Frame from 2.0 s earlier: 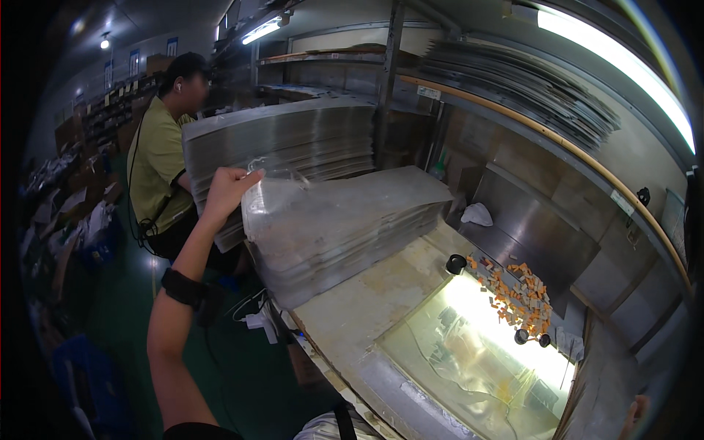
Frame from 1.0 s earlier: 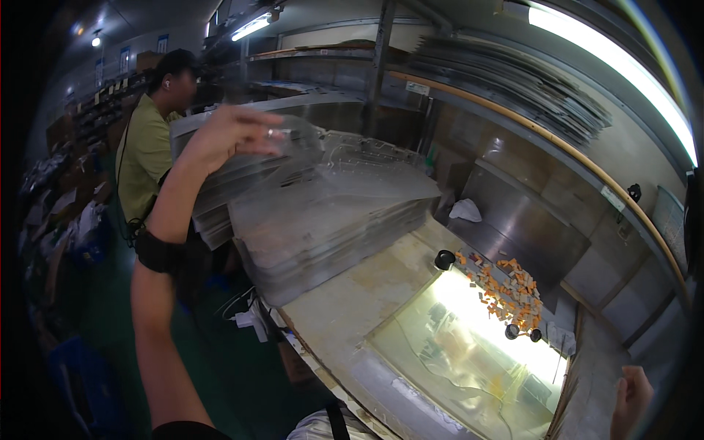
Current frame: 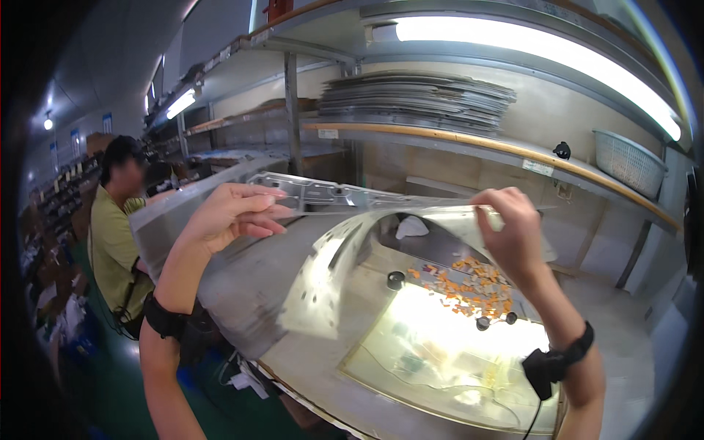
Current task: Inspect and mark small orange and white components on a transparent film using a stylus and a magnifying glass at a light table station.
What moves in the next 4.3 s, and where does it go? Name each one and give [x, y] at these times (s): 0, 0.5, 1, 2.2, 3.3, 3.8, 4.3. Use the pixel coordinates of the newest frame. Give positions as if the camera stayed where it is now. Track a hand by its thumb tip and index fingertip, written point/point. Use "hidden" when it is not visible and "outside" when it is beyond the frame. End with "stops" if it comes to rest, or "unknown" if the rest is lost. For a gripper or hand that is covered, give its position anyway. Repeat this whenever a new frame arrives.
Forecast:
transparent printed film sheet: [368, 214] [519, 347] [572, 348] [490, 413] [468, 380] [460, 390] [458, 387]
left hand: [268, 199]/[278, 197] [429, 333]/[442, 350] [505, 380]/[512, 395] [467, 370]/[472, 380] [457, 330]/[457, 326] [462, 434]/[481, 410] [459, 427]/[472, 411]
right hand: [481, 210]/[481, 205] [596, 331]/[591, 315] [671, 325]/[673, 304] outside [499, 389]/[496, 375] [551, 318]/[545, 310] [550, 319]/[546, 314]

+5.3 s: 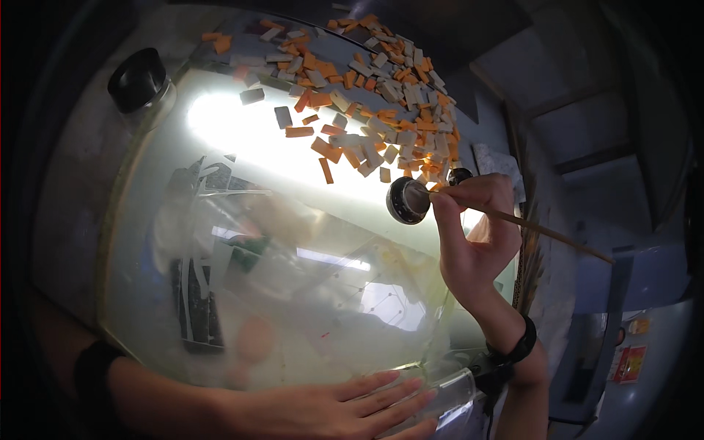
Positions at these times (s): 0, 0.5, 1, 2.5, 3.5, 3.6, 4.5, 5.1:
transparent printed film sheet: [368, 357] [368, 359] hidden [355, 346] [355, 349] stops
thin wooden stylus: [517, 221] [516, 220] hidden [453, 337] [440, 342] [440, 342] [437, 349] [433, 350]

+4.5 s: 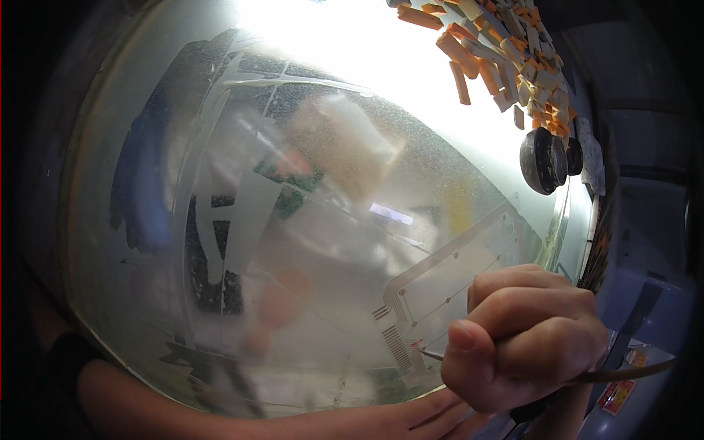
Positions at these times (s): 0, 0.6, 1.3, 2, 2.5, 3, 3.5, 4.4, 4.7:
transparent printed film sheet: [418, 341] [416, 342] [418, 343] [449, 338] [450, 353] [437, 360] stops
thin wooden stylus: [577, 377] [576, 379] [579, 378] [671, 271] [575, 170] hidden hidden hidden [594, 166]
small orange block: hidden hidden hidden hidden hidden hidden hidden [492, 35] [445, 360]
right hand: [435, 327]/[496, 343] [433, 325]/[493, 346] [436, 326]/[495, 347] [670, 221]/[629, 282] [599, 169]/[593, 136] [520, 36]/[510, 13] [503, 11]/outside [524, 91]/[509, 83] [455, 321]/[458, 318]

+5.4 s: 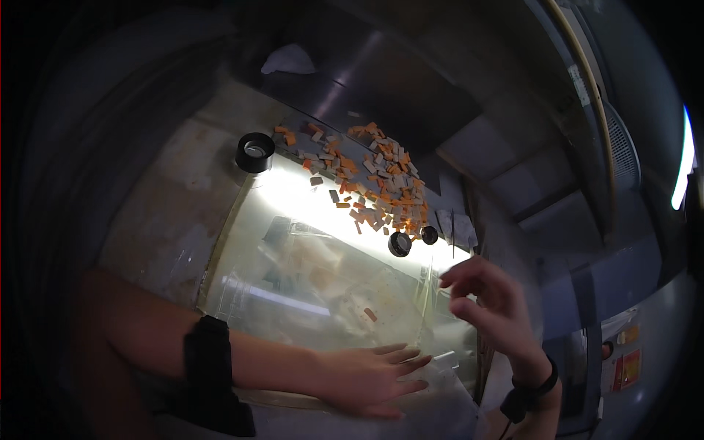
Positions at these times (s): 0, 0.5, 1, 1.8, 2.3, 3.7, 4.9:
transparent printed film sheet: [391, 352] [416, 366] [439, 368] [549, 390] [514, 378] [539, 378] [539, 378]
transparent printed film sheet: hidden hidden hidden hidden hidden [51, 150] [452, 385]
left hand: [400, 414]/[426, 379] [371, 223]/[364, 209] [385, 281]/[378, 233] [502, 391]/[513, 393] [471, 391]/[483, 390] [178, 66]/[179, 62] [342, 311]/[349, 303]
right hand: [448, 308]/[446, 282] [469, 411]/[473, 393] [494, 406]/[499, 403] [558, 396]/[561, 389] [524, 391]/[524, 383] [498, 397]/[490, 401] [554, 407]/[550, 401]

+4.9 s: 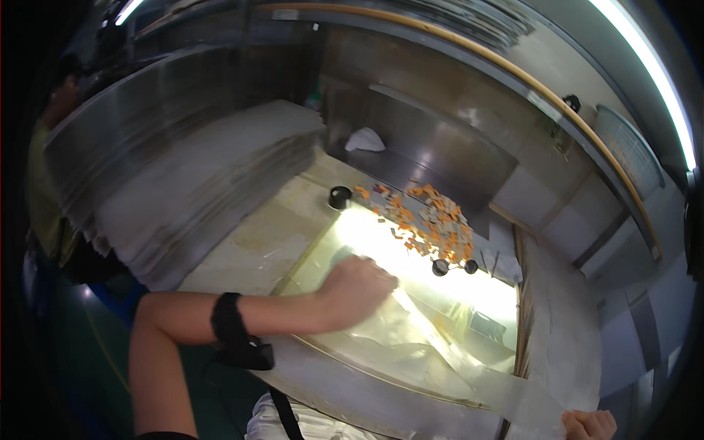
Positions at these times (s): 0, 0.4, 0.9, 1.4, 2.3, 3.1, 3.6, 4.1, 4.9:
transparent printed film sheet: [456, 363] [442, 375] [439, 370] [428, 361] [445, 357] [460, 373] [442, 367] [433, 348] [416, 331]
thin wooden stylus: [494, 265] [494, 265] [494, 265] [494, 265] [494, 265] [494, 265] [494, 265] [494, 265] [511, 266]
left hand: [381, 294]/[388, 291] [402, 289]/[404, 291] [435, 289]/[431, 308] [447, 282]/[436, 309] [450, 261]/[445, 290] [452, 272]/[446, 303] [439, 296]/[435, 315] [442, 291]/[439, 303] [421, 376]/[442, 377]
right hand: [576, 421]/[569, 409] outside outside [491, 401]/[492, 368] [504, 431]/[505, 421] outside/[531, 435] [499, 387]/[509, 361] [469, 345]/[471, 337] [505, 260]/[501, 252]

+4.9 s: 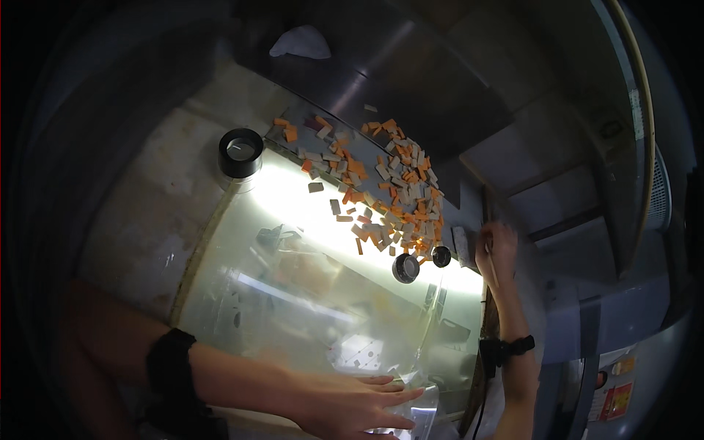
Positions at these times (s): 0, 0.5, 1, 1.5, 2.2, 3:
transparent printed film sheet: [374, 368] [365, 370] [362, 366] [360, 367] [357, 369] [343, 372]
thin wooden stylus: [491, 260] [480, 293] [477, 267] [472, 264] [474, 277] [425, 349]
left hand: outside/[410, 426] outside/[397, 428] outside/[393, 426] unknown
right hand: [479, 243]/[477, 232] [433, 266]/[434, 259] [421, 260]/[426, 262] [416, 259]/[422, 261] [429, 269]/[432, 265] [345, 349]/[375, 348]

